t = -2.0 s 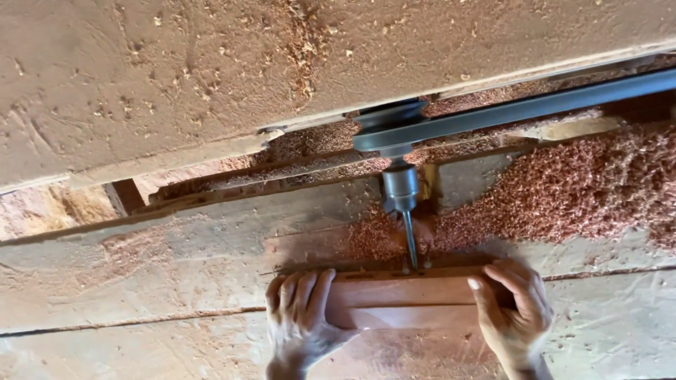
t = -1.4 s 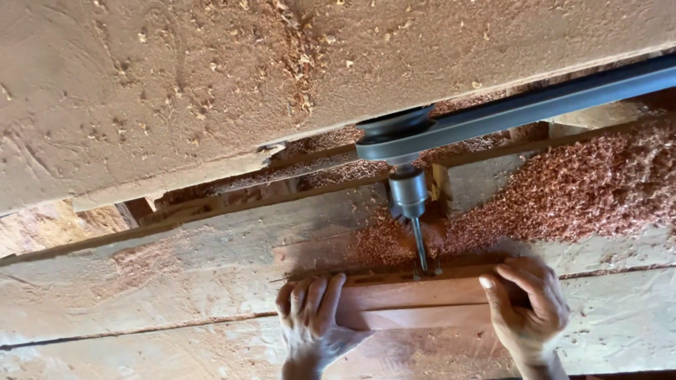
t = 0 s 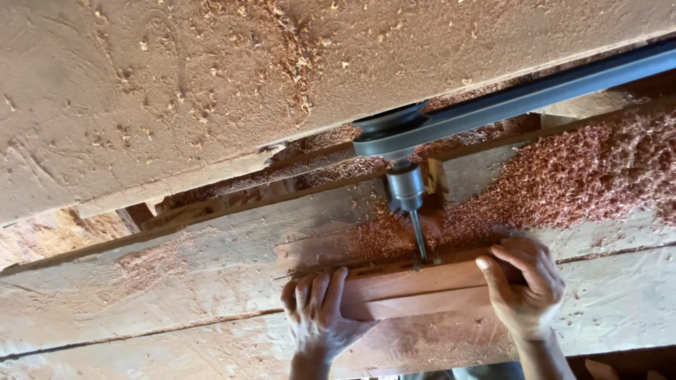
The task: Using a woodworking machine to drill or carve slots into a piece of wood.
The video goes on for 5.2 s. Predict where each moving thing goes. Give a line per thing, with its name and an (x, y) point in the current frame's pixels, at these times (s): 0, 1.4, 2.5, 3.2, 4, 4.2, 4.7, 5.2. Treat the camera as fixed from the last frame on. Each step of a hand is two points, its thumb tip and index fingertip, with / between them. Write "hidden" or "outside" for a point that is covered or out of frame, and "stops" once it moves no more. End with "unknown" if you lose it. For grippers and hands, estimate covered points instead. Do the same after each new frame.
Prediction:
left hand: (391, 312)/(342, 268) (387, 310)/(340, 270) (384, 306)/(338, 270) (389, 303)/(340, 267) (313, 332)/(308, 317) (381, 298)/(339, 258) (372, 294)/(343, 268) (378, 297)/(335, 270)
right hand: (482, 258)/(492, 254) (484, 264)/(497, 254) (478, 252)/(490, 247) (487, 242)/(505, 228) (503, 265)/(511, 260) (494, 267)/(501, 260) (492, 256)/(495, 251) (481, 253)/(488, 243)

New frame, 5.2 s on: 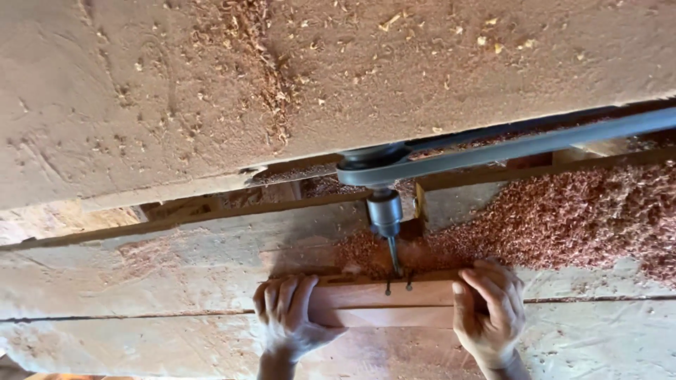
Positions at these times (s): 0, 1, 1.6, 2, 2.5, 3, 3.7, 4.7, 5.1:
reddish slotted wooden block: (380, 302) (385, 311) (381, 309) (374, 332) (362, 330) (357, 324) outside (365, 326) (364, 325)
left hand: (351, 310)/(313, 277) (370, 316)/(316, 274) (368, 323)/(318, 276) (346, 345)/(300, 300) (337, 346)/(290, 305) (333, 331)/(289, 294) (325, 370)/(315, 350) (335, 331)/(300, 297) (336, 331)/(299, 297)
right hand: (458, 283)/(465, 275) (447, 321)/(467, 294) (441, 302)/(457, 292) (466, 319)/(480, 308) (462, 311)/(478, 303) (455, 309)/(475, 301) (450, 363)/(460, 359) (452, 312)/(466, 301) (453, 307)/(465, 296)

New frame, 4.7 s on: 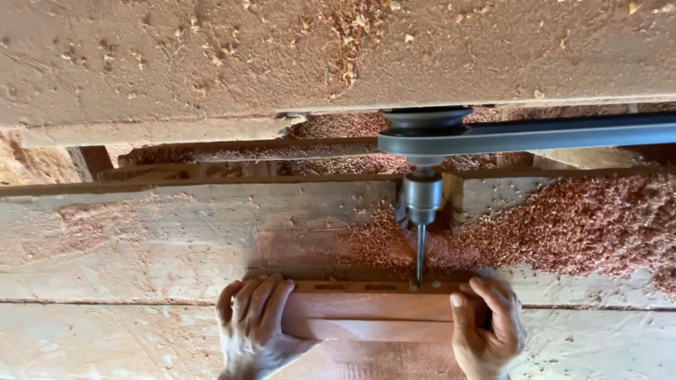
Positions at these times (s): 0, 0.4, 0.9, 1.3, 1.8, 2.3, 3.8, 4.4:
reddish slotted wooden block: (362, 312) (361, 311) (355, 308) (351, 307) (352, 300) (354, 294) (361, 299) (353, 301)
left hand: (326, 318)/(291, 281) (328, 318)/(289, 281) (319, 321)/(285, 279) (321, 320)/(284, 275) (330, 321)/(284, 275) (328, 319)/(296, 262) (331, 312)/(293, 263) (326, 314)/(290, 261)
right hand: (453, 297)/(470, 285) (453, 291)/(468, 280) (452, 282)/(463, 273) (454, 281)/(470, 271) (465, 278)/(486, 270) (463, 271)/(478, 266) (452, 285)/(470, 276) (452, 281)/(467, 275)

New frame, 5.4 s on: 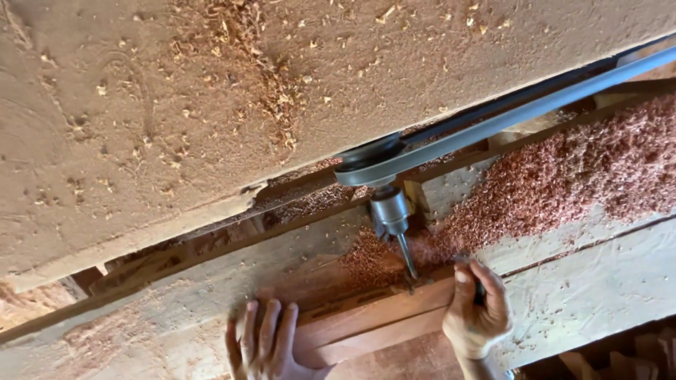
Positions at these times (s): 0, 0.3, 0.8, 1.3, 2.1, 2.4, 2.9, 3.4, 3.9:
left hand: (339, 352)/(292, 308) (336, 349)/(291, 307) (335, 332)/(292, 299) (351, 349)/(297, 313) (346, 347)/(296, 305) (343, 341)/(297, 309) (341, 348)/(302, 314) (356, 360)/(327, 301) (357, 348)/(330, 308)
right hand: (460, 274)/(472, 265) (458, 272)/(468, 263) (445, 272)/(460, 258) (447, 289)/(459, 277) (453, 289)/(468, 276) (452, 281)/(464, 266) (447, 286)/(459, 276) (452, 289)/(467, 277) (452, 287)/(467, 276)

